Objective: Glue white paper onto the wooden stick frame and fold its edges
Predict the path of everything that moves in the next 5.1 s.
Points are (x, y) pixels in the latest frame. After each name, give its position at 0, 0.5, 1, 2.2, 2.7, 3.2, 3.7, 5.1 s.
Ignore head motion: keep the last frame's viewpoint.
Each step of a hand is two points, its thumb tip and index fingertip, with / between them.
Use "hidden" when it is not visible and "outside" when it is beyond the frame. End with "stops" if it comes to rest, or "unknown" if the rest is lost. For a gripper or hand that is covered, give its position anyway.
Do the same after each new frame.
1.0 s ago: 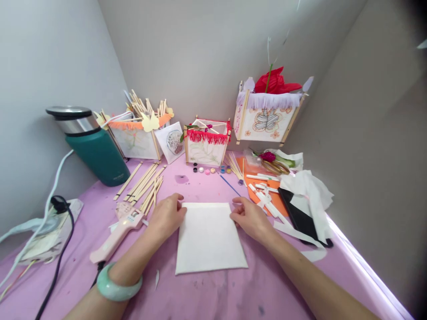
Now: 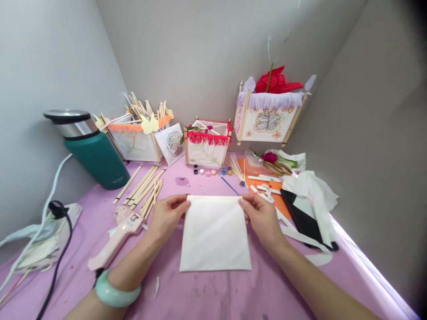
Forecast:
white paper-covered stick frame: (216, 232) (214, 240) (201, 244) stops
peeled cucumber piece in white tissue: (288, 162) (288, 162) (288, 162) (280, 155) (294, 156) (281, 200) (251, 249) (252, 233)
left hand: (192, 202)/(191, 198) (193, 202)/(192, 205) (183, 202)/(182, 199) (185, 203)/(187, 204) (184, 201)/(184, 198) (203, 213)/(209, 210) (232, 225)/(254, 214) (236, 229)/(236, 225)
right hand: (238, 198)/(238, 199) (236, 201)/(235, 206) (259, 185)/(254, 184) (279, 161)/(284, 163) (297, 159)/(304, 160) (289, 205)/(286, 200) (267, 261)/(244, 248) (263, 236)/(249, 228)

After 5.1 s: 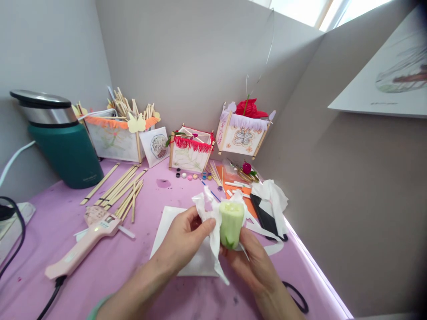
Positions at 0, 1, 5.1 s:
peeled cucumber piece in white tissue: (230, 226) (222, 228) (240, 243)
left hand: (219, 220)/(218, 218) (204, 216)/(207, 221) (225, 236)/(223, 230)

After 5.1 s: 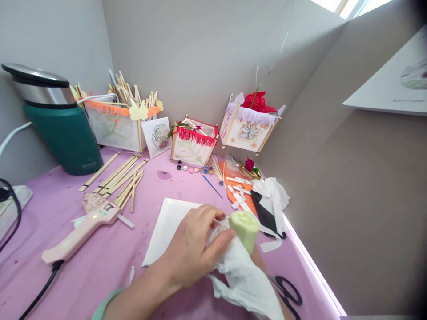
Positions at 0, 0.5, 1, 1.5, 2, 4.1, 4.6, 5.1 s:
peeled cucumber piece in white tissue: (243, 238) (246, 230) (237, 220) (223, 210) (223, 211) hidden hidden (243, 219)
left hand: (227, 230)/(225, 224) (228, 238)/(228, 244) (229, 225)/(227, 241) (227, 218)/(230, 204) (225, 220)/(230, 208) unknown

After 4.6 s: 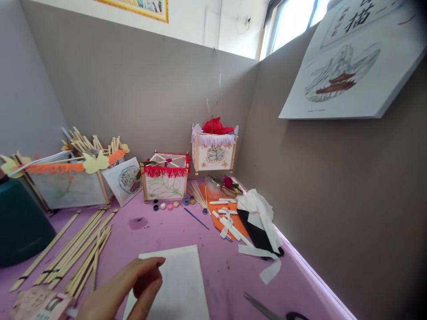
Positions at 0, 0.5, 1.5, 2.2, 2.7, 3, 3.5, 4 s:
peeled cucumber piece in white tissue: hidden (221, 265) (193, 296) (219, 283) (209, 244) (206, 199) (209, 182) (208, 181)

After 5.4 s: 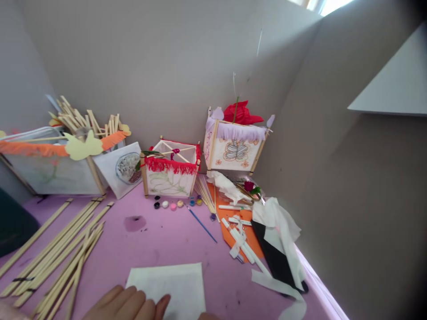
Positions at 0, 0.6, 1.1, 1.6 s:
white paper-covered stick frame: (171, 295) (171, 295) (171, 295) (166, 307)

